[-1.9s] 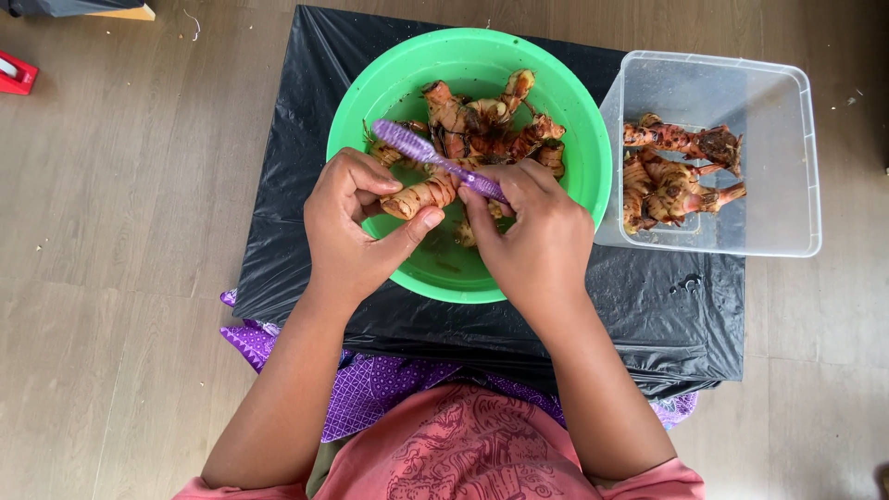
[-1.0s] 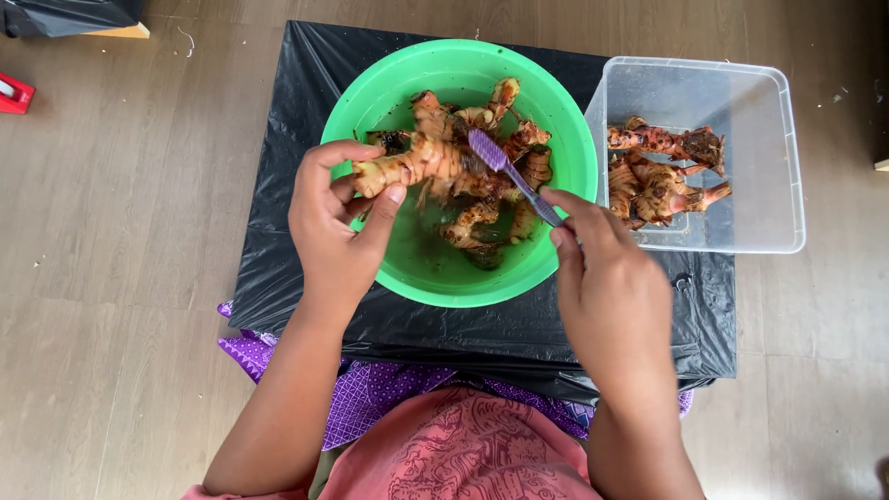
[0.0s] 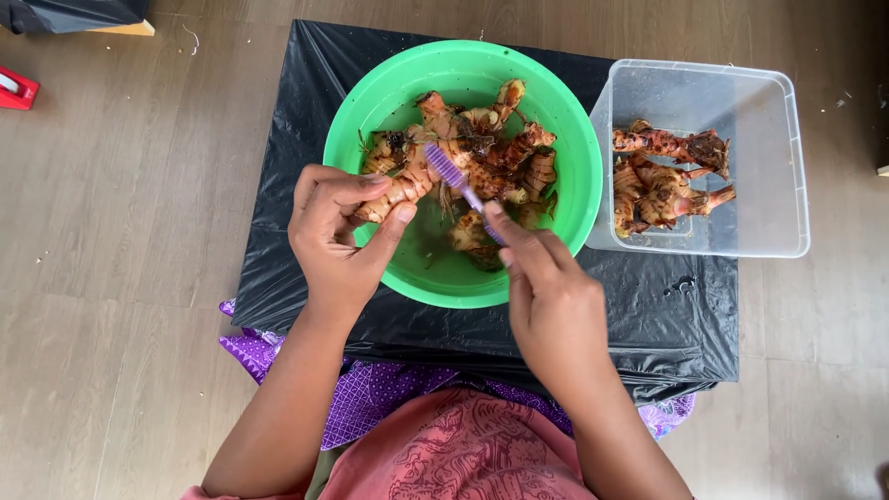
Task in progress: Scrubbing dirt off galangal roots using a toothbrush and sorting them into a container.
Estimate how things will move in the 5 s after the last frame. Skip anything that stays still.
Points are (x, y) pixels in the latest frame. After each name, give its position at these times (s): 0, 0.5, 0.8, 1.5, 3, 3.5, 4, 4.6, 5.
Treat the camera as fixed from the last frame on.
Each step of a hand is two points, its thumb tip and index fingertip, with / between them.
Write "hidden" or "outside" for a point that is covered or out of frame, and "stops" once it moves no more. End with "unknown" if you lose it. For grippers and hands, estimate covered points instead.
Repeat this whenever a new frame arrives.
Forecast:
purple toothbrush: (469, 196) (497, 177) (500, 176) (520, 167) (490, 195) (484, 178) (477, 174) (496, 173) (488, 225)
long ringed galangal root: (407, 183) (415, 179) (414, 178) (409, 183) (378, 183) (384, 175) (389, 188) (394, 187) (396, 191)
left hand: (401, 203)/(381, 184) (405, 205)/(383, 185) (406, 205)/(384, 185) (396, 199)/(374, 188) (332, 176)/(337, 169) (325, 170)/(337, 168) (346, 181)/(348, 179) (359, 186)/(361, 180) (366, 189)/(365, 184)
right hand: (506, 250)/(483, 211) (532, 232)/(511, 190) (539, 225)/(516, 187) (560, 215)/(535, 178) (532, 233)/(511, 207) (527, 225)/(507, 192) (520, 219)/(499, 185) (535, 221)/(517, 191) (525, 256)/(506, 229)

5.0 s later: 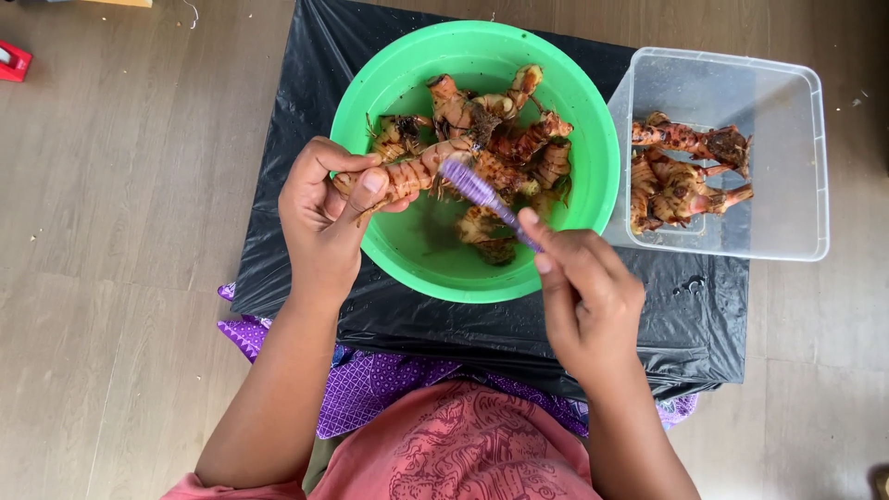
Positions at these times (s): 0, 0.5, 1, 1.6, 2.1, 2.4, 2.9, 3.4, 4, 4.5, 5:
purple toothbrush: (504, 214) (505, 198) (474, 200) (456, 216) (499, 217) (500, 246) (500, 250) (515, 246) (530, 212) (535, 205) (479, 211)
long ringed galangal root: (407, 175) (417, 173) (407, 164) (421, 163) (427, 181) (444, 174) (440, 214) (453, 211) (417, 177) (427, 173) (449, 159)
left hand: (377, 172)/(375, 166) (405, 181)/(385, 172) (388, 171)/(373, 170) (389, 165)/(362, 183) (433, 180)/(407, 168) (433, 225)/(441, 211) (399, 194)/(417, 171) (424, 218)/(417, 184) (427, 198)/(411, 160) (420, 188)/(430, 132) (456, 207)/(407, 164)
right hand: (541, 248)/(523, 219) (540, 252)/(522, 208) (514, 259)/(493, 210) (504, 278)/(481, 223) (556, 272)/(523, 223) (557, 276)/(522, 243) (552, 275)/(521, 247) (565, 270)/(534, 241) (587, 250)/(564, 212) (590, 244)/(574, 206) (526, 274)/(508, 218)

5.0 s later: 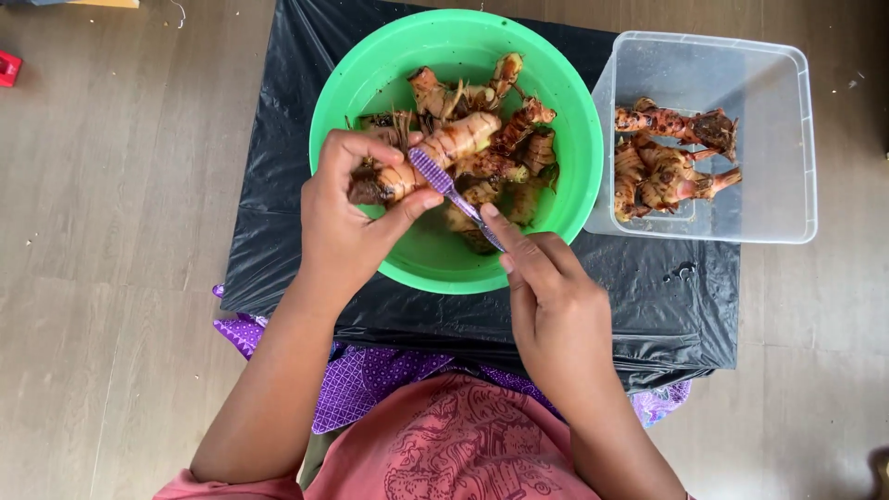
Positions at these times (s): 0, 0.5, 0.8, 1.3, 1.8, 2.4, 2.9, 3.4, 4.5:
purple toothbrush: (464, 206) (528, 162) (536, 167) (493, 179) (522, 170) (467, 172) (482, 198) (498, 195) (516, 166)
long ringed galangal root: (432, 154) (428, 166) (424, 162) (421, 167) (419, 163) (422, 169) (412, 161) (409, 159) (422, 172)
left hand: (441, 202)/(389, 160) (437, 212)/(384, 180) (431, 202)/(385, 180) (428, 207)/(391, 190) (422, 201)/(389, 196) (426, 209)/(394, 205) (421, 201)/(382, 197) (416, 194)/(373, 189) (409, 208)/(391, 228)
right hand: (513, 267)/(492, 211) (569, 229)/(552, 183) (565, 237)/(557, 181) (536, 247)/(517, 192) (554, 241)/(546, 184) (517, 236)/(494, 180) (527, 250)/(506, 203) (543, 247)/(522, 201) (551, 229)/(537, 179)

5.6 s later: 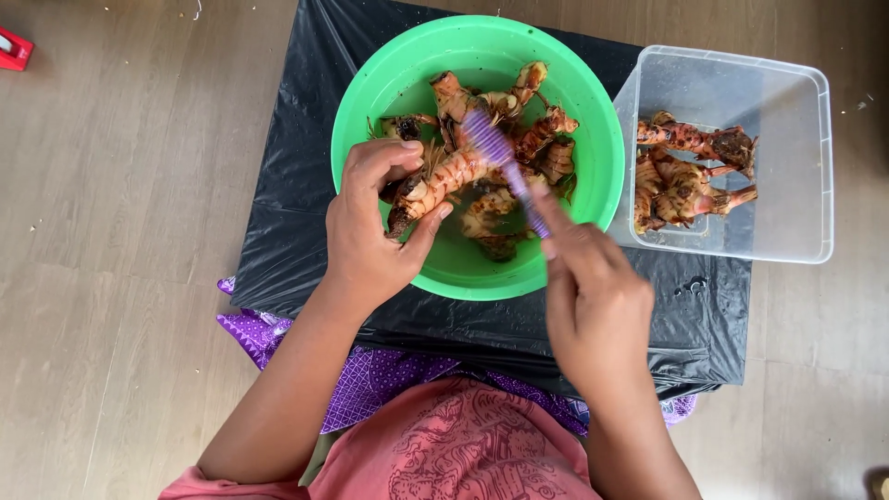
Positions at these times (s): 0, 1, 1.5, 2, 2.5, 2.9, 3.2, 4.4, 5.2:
purple toothbrush: (514, 178) (484, 202) (494, 209) (481, 210) (482, 201) (518, 202) (499, 245) (486, 201) (492, 191)
long ringed galangal root: (443, 179) (445, 189) (448, 190) (449, 186) (453, 188) (435, 202) (438, 219) (448, 177) (443, 169)
left hand: (444, 209)/(406, 149) (450, 213)/(410, 188) (456, 212)/(417, 188) (454, 213)/(420, 196) (457, 216)/(421, 202) (430, 193)/(431, 164) (445, 163)/(419, 160) (439, 211)/(414, 178) (438, 201)/(404, 181)
right hand: (563, 258)/(541, 197) (529, 272)/(513, 212) (537, 280)/(522, 218) (520, 279)/(508, 220) (524, 267)/(511, 208) (568, 242)/(553, 202) (542, 257)/(526, 237) (525, 263)/(516, 216) (528, 255)/(523, 205)

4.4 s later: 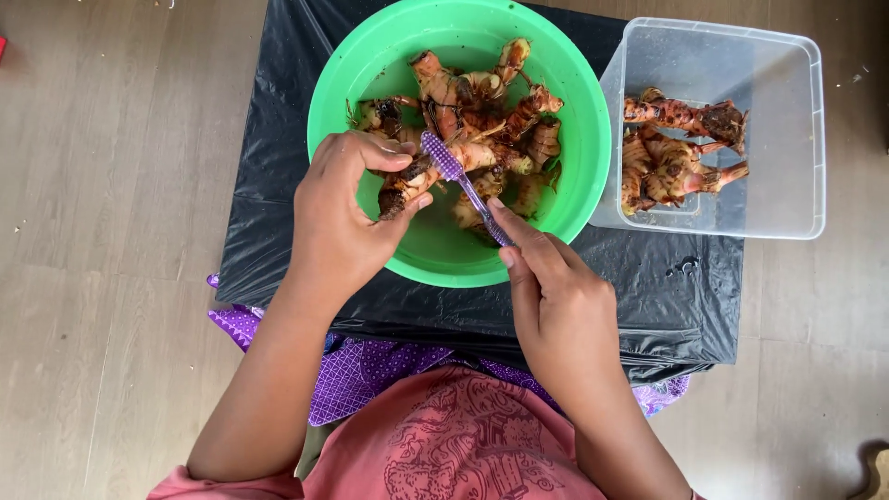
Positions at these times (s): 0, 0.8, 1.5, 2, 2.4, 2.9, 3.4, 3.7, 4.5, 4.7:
purple toothbrush: (471, 193) (477, 183) (492, 175) (482, 181) (468, 186) (542, 149) (533, 169) (504, 234) (483, 243) (470, 236)
long ringed galangal root: (432, 169) (426, 161) (425, 158) (422, 148) (415, 141) (418, 134) (414, 133) (428, 171) (414, 159) (420, 153)
left hand: (424, 205)/(395, 171) (423, 195)/(385, 175) (416, 197)/(382, 181) (417, 181)/(367, 141) (411, 171)/(357, 121) (404, 161)/(362, 106) (409, 154)/(378, 116) (425, 178)/(392, 137) (410, 183)/(372, 122) (435, 202)/(394, 131)
right hand: (512, 256)/(501, 208) (515, 248)/(508, 197) (528, 233)/(524, 184) (519, 241)/(513, 192) (512, 241)/(503, 191) (571, 217)/(572, 163) (561, 228)/(564, 181) (556, 258)/(546, 233) (522, 256)/(520, 238) (507, 240)/(501, 257)

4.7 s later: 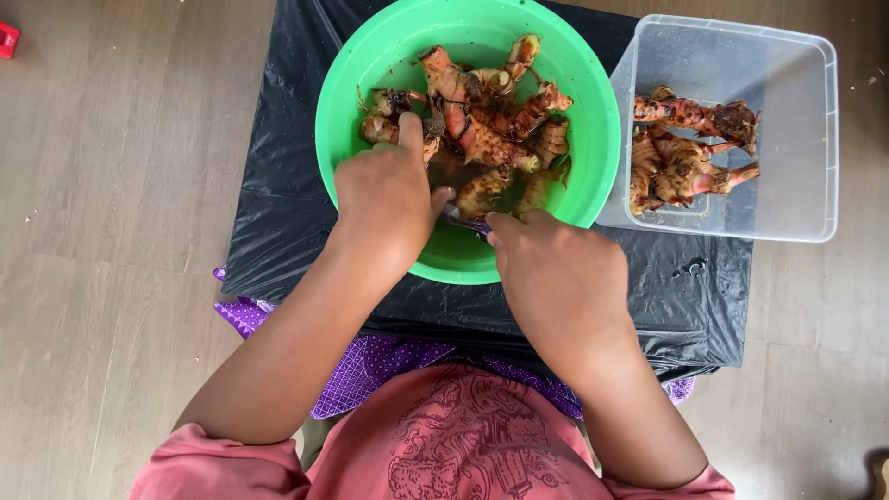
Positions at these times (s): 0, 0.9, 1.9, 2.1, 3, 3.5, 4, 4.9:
purple toothbrush: (475, 226) (528, 226) (484, 177) (498, 153) (491, 182) (497, 170) (505, 166) (469, 124)
long ringed galangal root: (426, 144) (411, 118) (429, 115) (446, 138) (439, 124) (447, 144) (450, 145) (463, 170)
left hand: (440, 193)/(401, 122) (412, 168)/(401, 65) (432, 152)/(415, 75) (450, 171)/(437, 81) (437, 153)/(422, 82) (439, 165)/(430, 90) (444, 163)/(435, 91) (459, 188)/(482, 143)
right hand: (512, 231)/(506, 248) (572, 252)/(562, 227) (525, 224)/(529, 199) (535, 204)/(538, 181) (535, 230)/(521, 209) (539, 218)/(529, 196) (543, 217)/(536, 196) (504, 157)/(517, 158)

